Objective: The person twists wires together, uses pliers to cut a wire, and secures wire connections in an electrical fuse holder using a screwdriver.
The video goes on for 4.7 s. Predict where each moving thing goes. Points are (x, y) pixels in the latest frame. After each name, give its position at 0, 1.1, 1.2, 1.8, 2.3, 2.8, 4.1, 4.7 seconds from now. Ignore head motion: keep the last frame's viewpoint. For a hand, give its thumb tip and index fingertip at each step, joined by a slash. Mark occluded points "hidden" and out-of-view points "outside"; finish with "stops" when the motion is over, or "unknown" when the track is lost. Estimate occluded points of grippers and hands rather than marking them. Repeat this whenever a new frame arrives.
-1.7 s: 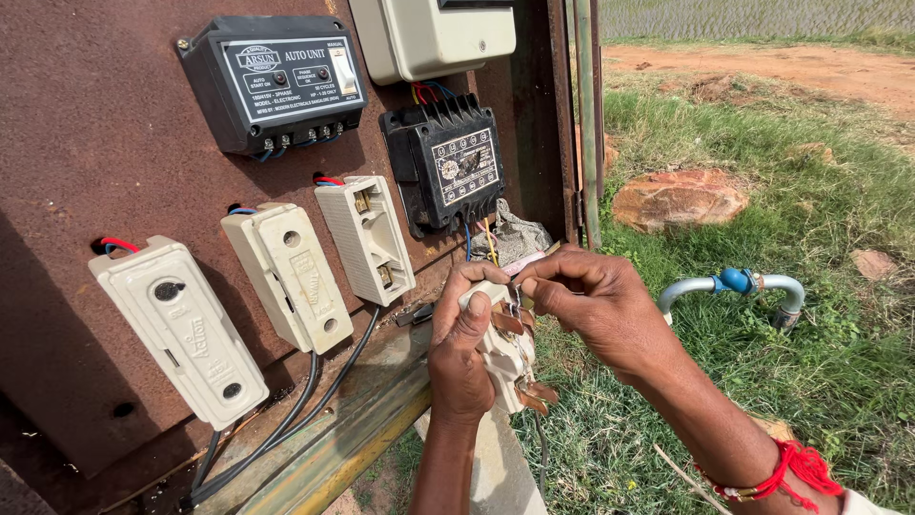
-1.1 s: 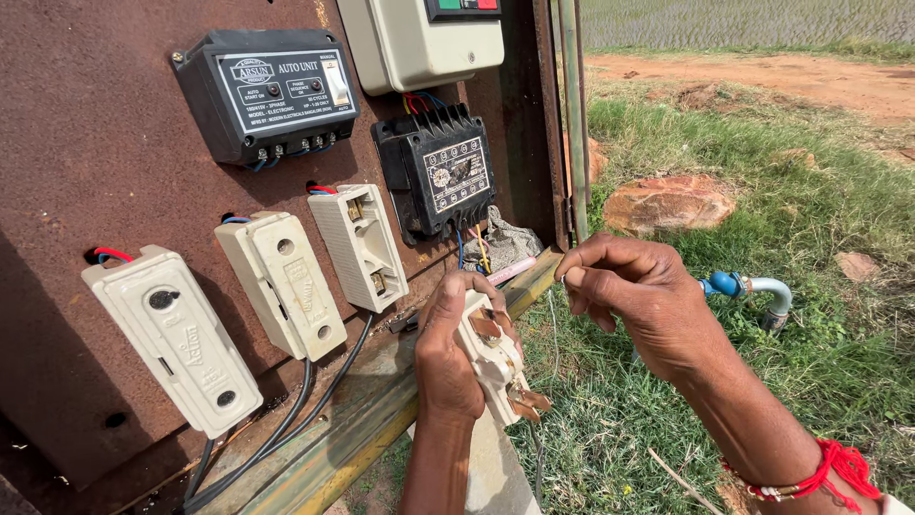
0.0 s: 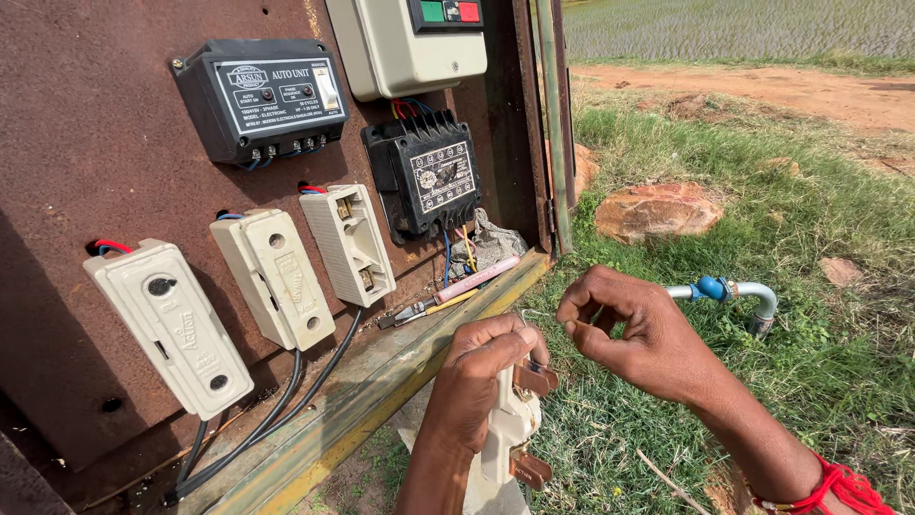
white ceramic fuse carrier with copper prongs: (512, 421) (487, 451) (483, 452) (500, 455) (499, 467) (530, 422) (505, 237) (512, 256)
thin silver fuse wire: (546, 320) (549, 313) (551, 310) (558, 282) (589, 268) (563, 305) (536, 200) (543, 228)
left hand: (527, 337)/(537, 358) (516, 375)/(520, 397) (510, 378)/(515, 394) (522, 372)/(526, 396) (517, 389)/(523, 409) (525, 342)/(528, 315) (520, 227)/(496, 202) (496, 269)/(486, 238)
right hand: (573, 329)/(564, 320) (618, 252)/(584, 247) (624, 252)/(598, 242) (529, 326)/(524, 341) (618, 232)/(602, 249) (596, 278)/(583, 289) (530, 226)/(518, 224) (548, 259)/(526, 272)

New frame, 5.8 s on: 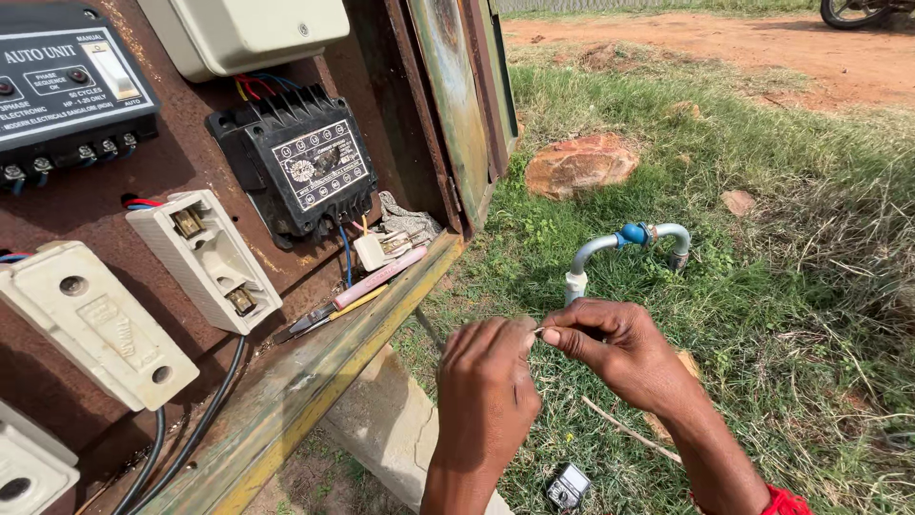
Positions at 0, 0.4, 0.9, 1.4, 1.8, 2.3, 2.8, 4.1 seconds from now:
thin silver fuse wire: (538, 330) (526, 322) (525, 326) (510, 335) (493, 337) (479, 345) (489, 344) (456, 359)
left hand: (519, 337)/(526, 313) (494, 341)/(506, 339) (504, 350)/(514, 339) (502, 355)/(506, 346) (470, 346)/(476, 344) (469, 350)/(475, 340) (482, 376)/(484, 366) (455, 369)/(453, 356)
right hand: (552, 339)/(543, 333) (555, 323)/(546, 318) (551, 317)/(538, 316) (534, 316)/(521, 321) (517, 318)/(506, 324) (527, 302)/(517, 306) (507, 294)/(500, 302) (469, 341)/(457, 341)

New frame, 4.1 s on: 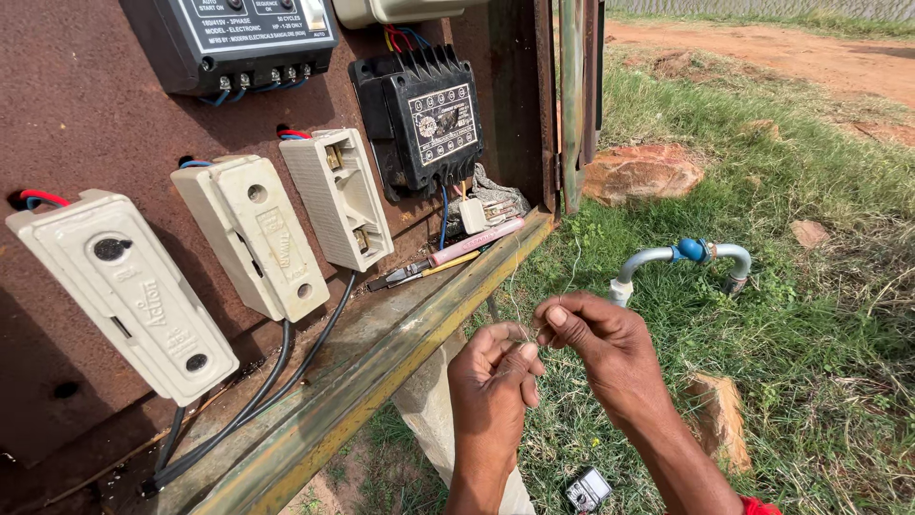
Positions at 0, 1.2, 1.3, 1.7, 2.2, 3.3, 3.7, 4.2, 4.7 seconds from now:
left hand: (533, 341)/(530, 330) (554, 363)/(552, 321) (543, 364)/(528, 330) (538, 354)/(541, 348) (534, 359)/(518, 336) (528, 345)/(518, 327) (521, 341)/(525, 329) (512, 348)/(500, 331) (527, 351)/(534, 338)
right hand: (553, 316)/(538, 315) (545, 314)/(536, 313) (544, 307)/(535, 307) (546, 319)/(542, 302) (534, 309)/(522, 310) (548, 321)/(536, 296) (555, 304)/(541, 311) (535, 317)/(528, 301) (535, 310)/(527, 324)

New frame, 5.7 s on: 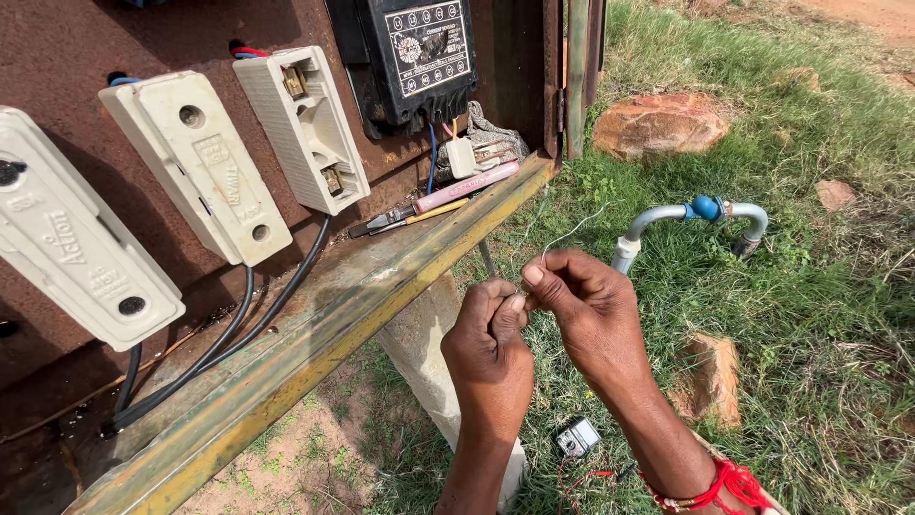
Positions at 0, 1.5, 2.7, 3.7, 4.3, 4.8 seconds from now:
thin silver fuse wire: (526, 292) (536, 290) (509, 283) (534, 284) (542, 290) (532, 287)
left hand: (515, 296)/(519, 294) (528, 303)/(537, 309) (509, 298)/(517, 299) (521, 301)/(529, 299) (529, 307)/(541, 311) (515, 299)/(519, 290)
right hand: (531, 275)/(527, 278) (560, 264)/(550, 275) (516, 253)/(507, 265) (566, 265)/(550, 269) (564, 248)/(551, 265) (540, 300)/(532, 283)

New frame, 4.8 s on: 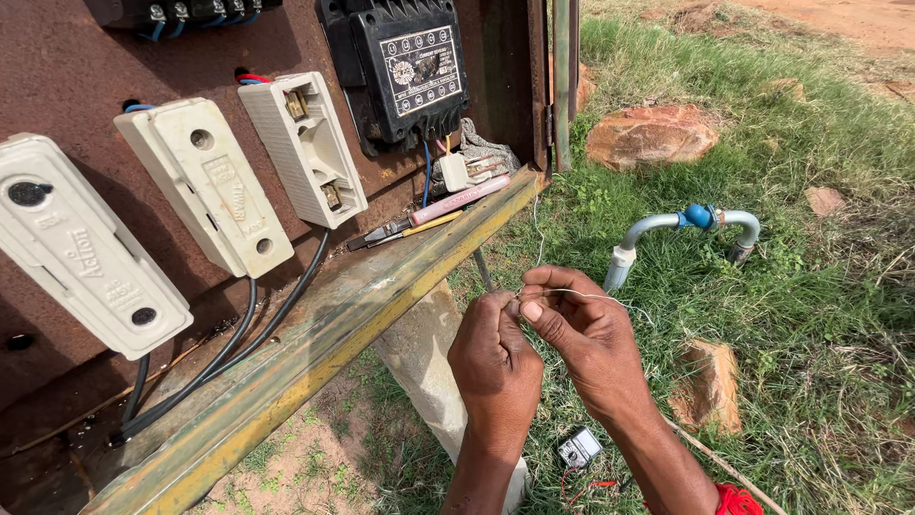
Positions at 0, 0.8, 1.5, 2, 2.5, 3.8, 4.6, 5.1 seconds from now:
thin silver fuse wire: (526, 293) (545, 291) (537, 270) (536, 295) (526, 298) (532, 306) (537, 331) (553, 318)
left hand: (510, 306)/(513, 296) (539, 307)/(547, 305) (528, 310)/(534, 305) (526, 306)/(538, 307) (514, 314)/(526, 308) (509, 310)/(500, 318) (522, 305)/(522, 305) (523, 301)/(530, 306)
right hand: (534, 306)/(527, 290) (573, 273)/(549, 271) (565, 261)/(566, 253) (565, 287)/(559, 294) (552, 272)/(540, 280) (551, 304)/(540, 314) (556, 357)/(544, 367) (585, 337)/(573, 336)

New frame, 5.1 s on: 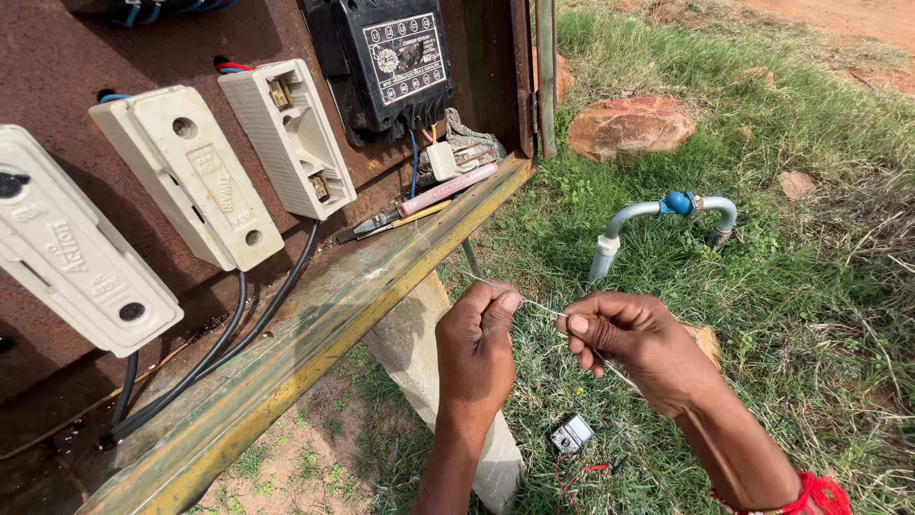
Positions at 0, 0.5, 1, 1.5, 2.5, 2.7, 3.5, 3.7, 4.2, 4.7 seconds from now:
thin silver fuse wire: (542, 308) (554, 306) (577, 319) (581, 321) (572, 330) (569, 317) (575, 313) stops
left hand: (511, 292)/(519, 297) (525, 291)/(530, 294) (549, 293)/(553, 295) (554, 311)/(556, 317) (548, 300)/(556, 305) (544, 292)/(550, 293) (562, 295)/(562, 299) (565, 294)/(567, 298) (574, 291)/(576, 295) (565, 288)/(568, 287)
right hand: (574, 325)/(562, 325) (589, 320)/(596, 313) (611, 327)/(624, 327) (603, 336)/(618, 340) (587, 364)/(570, 369) (594, 341)/(580, 327) (593, 333)/(579, 329) (613, 327)/(594, 349) (610, 323)/(596, 338) (604, 334)/(608, 345)

